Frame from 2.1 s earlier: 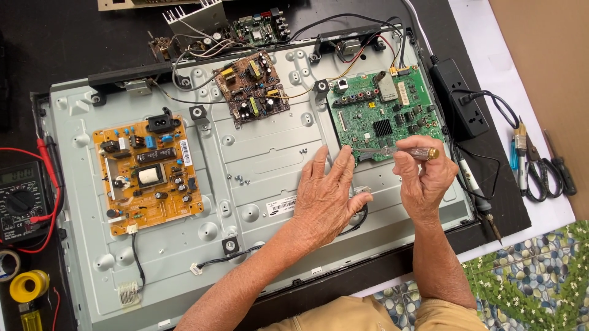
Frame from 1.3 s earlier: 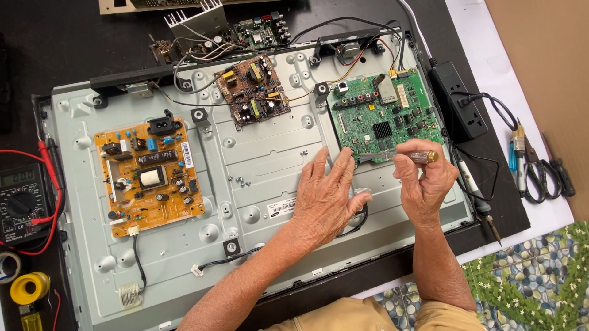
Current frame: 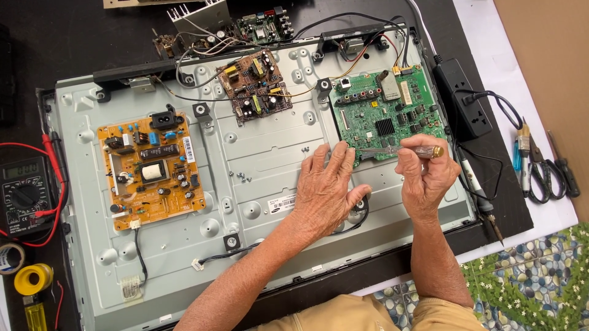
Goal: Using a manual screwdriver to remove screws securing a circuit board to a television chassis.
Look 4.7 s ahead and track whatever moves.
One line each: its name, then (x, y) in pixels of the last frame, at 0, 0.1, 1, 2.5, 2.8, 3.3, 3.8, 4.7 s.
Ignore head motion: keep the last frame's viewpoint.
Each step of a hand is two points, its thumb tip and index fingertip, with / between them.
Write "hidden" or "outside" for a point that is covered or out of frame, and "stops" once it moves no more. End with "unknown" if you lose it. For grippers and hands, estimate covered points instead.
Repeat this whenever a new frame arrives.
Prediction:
clear-handled screwdriver with brass cap: (407, 151) (407, 151) (404, 150) (386, 135) (379, 139) (385, 137) (384, 138) (375, 141)
right hand: (404, 147)/(404, 144) (405, 147)/(404, 145) (402, 144)/(400, 142) (402, 130)/(389, 113) (395, 128)/(388, 117) (395, 122)/(397, 116) (403, 135)/(392, 114) (380, 136)/(392, 121)

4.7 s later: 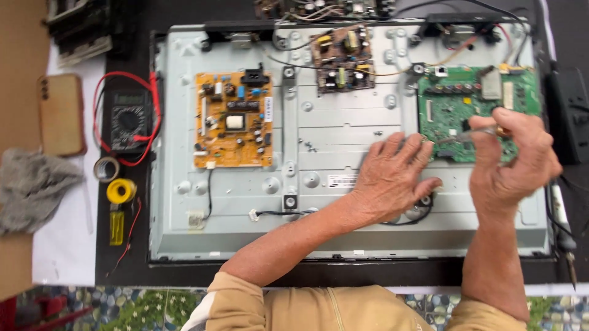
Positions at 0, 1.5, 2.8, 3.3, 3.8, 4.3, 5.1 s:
clear-handled screwdriver with brass cap: (471, 135) (470, 144) (483, 140) (480, 147) (475, 140) (476, 138) (474, 147)
left hand: (439, 183)/(428, 141) (439, 184)/(431, 145) (411, 175)/(424, 143) (410, 175)/(424, 143) (414, 166)/(425, 141) (410, 165)/(422, 143) (414, 169)/(424, 143)
right hand: (480, 131)/(499, 118) (473, 148)/(476, 129) (497, 140)/(490, 119) (487, 151)/(480, 128) (478, 140)/(488, 121) (488, 128)/(497, 110) (483, 147)/(479, 129)

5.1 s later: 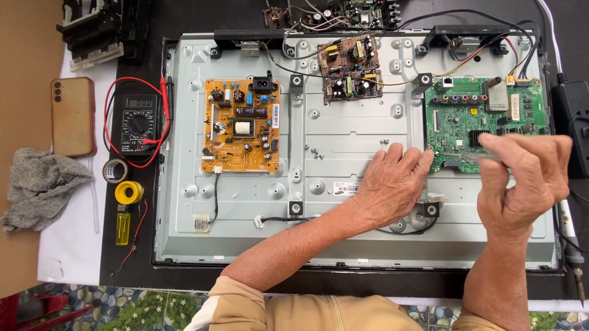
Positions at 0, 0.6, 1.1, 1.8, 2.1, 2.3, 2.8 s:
right hand: (488, 157)/(484, 138) (487, 166)/(469, 141) (496, 150)/(489, 123) (498, 141)/(510, 128) (477, 152)/(492, 129) (484, 157)/(496, 132) (480, 148)/(487, 136)

